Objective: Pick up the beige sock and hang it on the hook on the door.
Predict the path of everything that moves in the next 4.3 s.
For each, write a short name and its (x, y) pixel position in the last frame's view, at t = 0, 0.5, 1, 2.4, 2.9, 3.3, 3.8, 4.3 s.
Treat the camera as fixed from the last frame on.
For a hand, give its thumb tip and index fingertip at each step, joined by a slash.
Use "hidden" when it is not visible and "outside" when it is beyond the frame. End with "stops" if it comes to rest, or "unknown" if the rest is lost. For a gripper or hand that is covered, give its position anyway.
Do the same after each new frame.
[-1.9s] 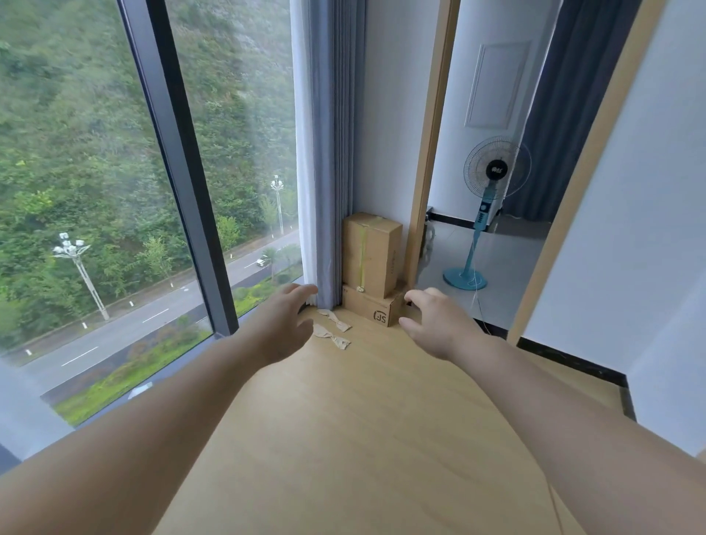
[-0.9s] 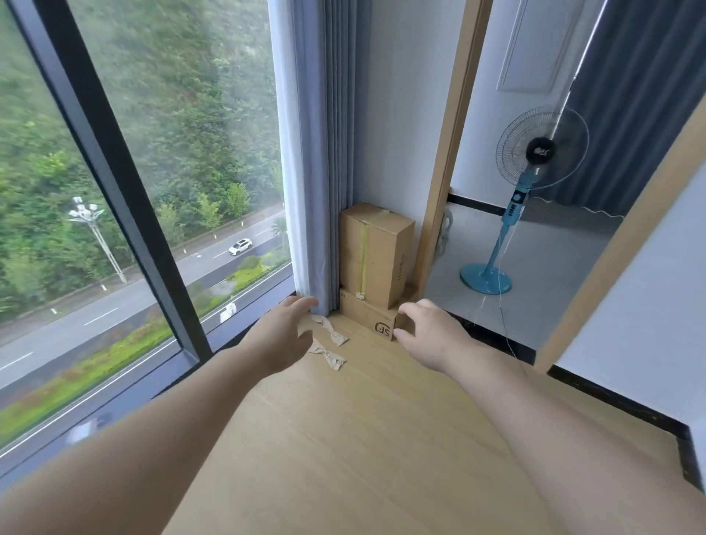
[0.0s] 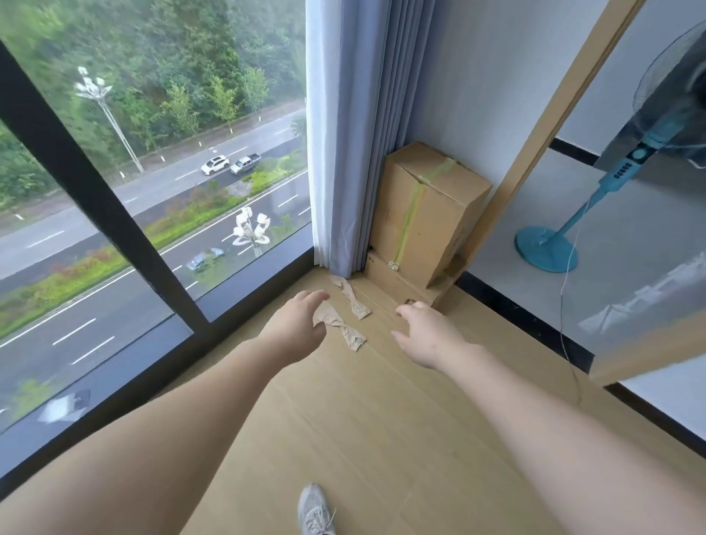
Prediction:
beige sock: (343, 328) (343, 328) (343, 328) (336, 322) (327, 314) (291, 260) (199, 154) outside
left hand: (321, 320)/(327, 290) (326, 269)/(329, 253) (332, 259)/(330, 248) (319, 341)/(315, 334) (310, 327)/(306, 321) (294, 267)/(281, 255) (187, 145)/(194, 134) outside
right hand: (393, 328)/(397, 312) (388, 273)/(389, 264) (384, 252)/(381, 249) (346, 329)/(341, 329) (330, 312)/(331, 314) (298, 255)/(294, 255) (207, 130)/(188, 133) outside

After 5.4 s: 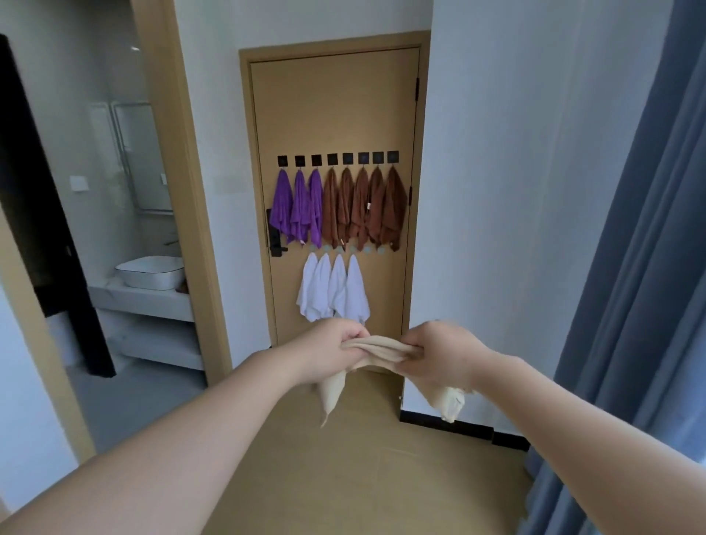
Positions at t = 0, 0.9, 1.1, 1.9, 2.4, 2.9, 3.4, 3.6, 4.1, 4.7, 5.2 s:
beige sock: (381, 351) (293, 272) (299, 266) (343, 252) (342, 249) (348, 250) (362, 253) stops
left hand: (370, 350)/(374, 357) (290, 283)/(290, 284) (297, 277)/(295, 271) (334, 259)/(338, 259) (332, 261)/(341, 256) (339, 264)/(347, 256) (357, 268)/(361, 258) (360, 270)/(362, 258) (364, 267)/(364, 255) (359, 274)/(363, 265) (354, 269)/(358, 262)
right hand: (395, 362)/(420, 363) (312, 281)/(311, 282) (322, 277)/(320, 273) (354, 261)/(352, 263) (357, 261)/(351, 262) (356, 266)/(354, 259) (367, 269)/(366, 260) (368, 269)/(366, 264) (368, 267)/(368, 258) (372, 273)/(370, 267) (371, 269)/(372, 263)

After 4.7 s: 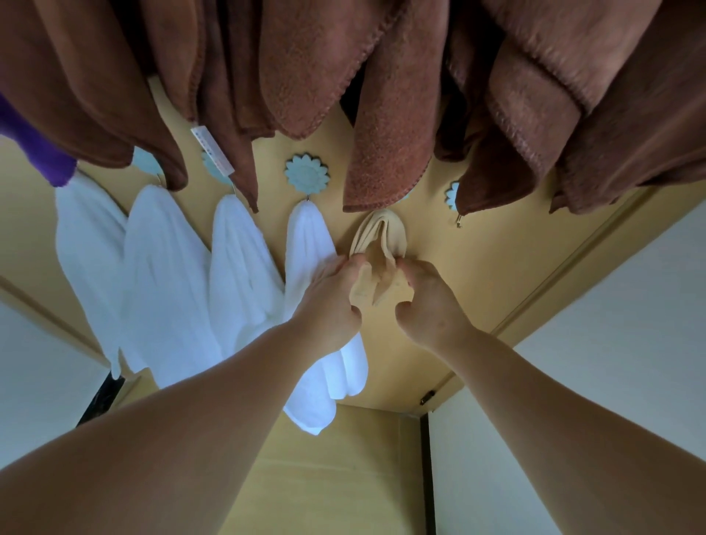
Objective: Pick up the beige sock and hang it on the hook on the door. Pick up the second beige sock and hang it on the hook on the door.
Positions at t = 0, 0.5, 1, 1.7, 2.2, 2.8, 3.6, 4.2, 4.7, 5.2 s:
left hand: (348, 303)/(363, 250) (327, 330)/(349, 271) unknown
right hand: (408, 304)/(395, 256) (427, 335)/(422, 276) unknown

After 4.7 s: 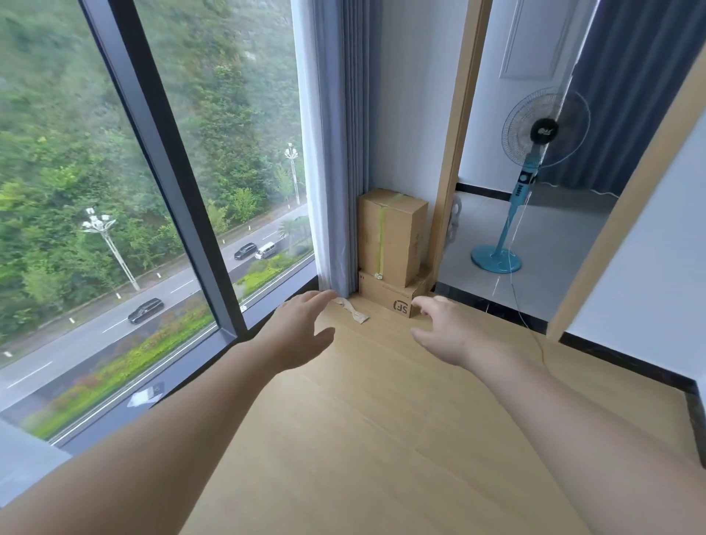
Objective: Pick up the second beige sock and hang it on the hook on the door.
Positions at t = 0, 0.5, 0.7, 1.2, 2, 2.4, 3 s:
left hand: (334, 325)/(337, 287) (366, 255)/(365, 232) (357, 241)/(357, 222) (332, 217)/(334, 205) (344, 208)/(342, 202) (332, 223)/(328, 219) (319, 269)/(317, 268)
right hand: (413, 324)/(410, 300) (419, 248)/(417, 234) (408, 235)/(405, 222) (372, 216)/(373, 208) (372, 205)/(368, 203) (358, 217)/(357, 218) (346, 263)/(343, 266)

